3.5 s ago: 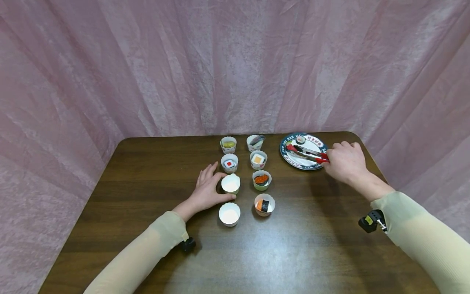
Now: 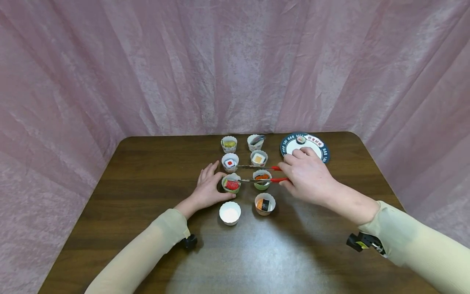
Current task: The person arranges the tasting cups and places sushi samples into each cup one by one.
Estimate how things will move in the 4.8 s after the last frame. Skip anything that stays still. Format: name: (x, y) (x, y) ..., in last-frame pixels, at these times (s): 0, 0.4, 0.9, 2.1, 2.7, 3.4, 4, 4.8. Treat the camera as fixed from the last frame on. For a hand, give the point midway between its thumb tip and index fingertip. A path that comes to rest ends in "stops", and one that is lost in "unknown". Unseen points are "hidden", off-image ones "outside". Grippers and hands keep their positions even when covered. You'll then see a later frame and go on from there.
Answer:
metal tongs with red handles: (264, 174) (280, 163) (301, 152) (328, 150) (328, 147) (321, 144) stops
left hand: (230, 186) (229, 187) (221, 186) (221, 190) (226, 215) (227, 216) stops
right hand: (279, 175) (294, 166) (315, 157) (339, 157) (338, 155) (333, 152) stops

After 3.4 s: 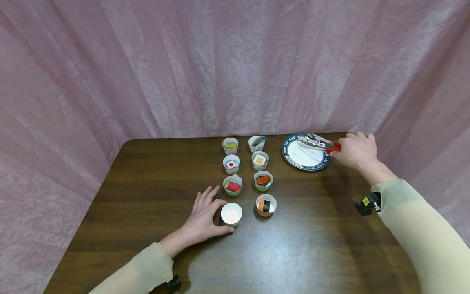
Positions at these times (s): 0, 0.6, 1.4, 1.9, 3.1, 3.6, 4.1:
metal tongs with red handles: (322, 145) (319, 145) (319, 145) (319, 145) (307, 157) (291, 168) (282, 177)
round sushi roll with pink and green center: (303, 140) (302, 141) (302, 141) (302, 140) (280, 150) (260, 164) (251, 174)
right hand: (334, 152) (333, 152) (332, 153) (333, 152) (321, 162) (305, 172) (297, 178)

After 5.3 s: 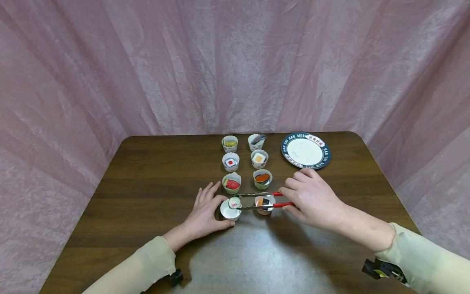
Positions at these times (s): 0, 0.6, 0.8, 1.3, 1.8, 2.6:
metal tongs with red handles: (262, 201) (260, 204) (260, 204) (264, 202) (278, 191) (309, 177)
left hand: (229, 212) (229, 212) (230, 212) (229, 212) (222, 207) (217, 186)
right hand: (279, 200) (275, 204) (276, 204) (279, 203) (290, 193) (315, 184)

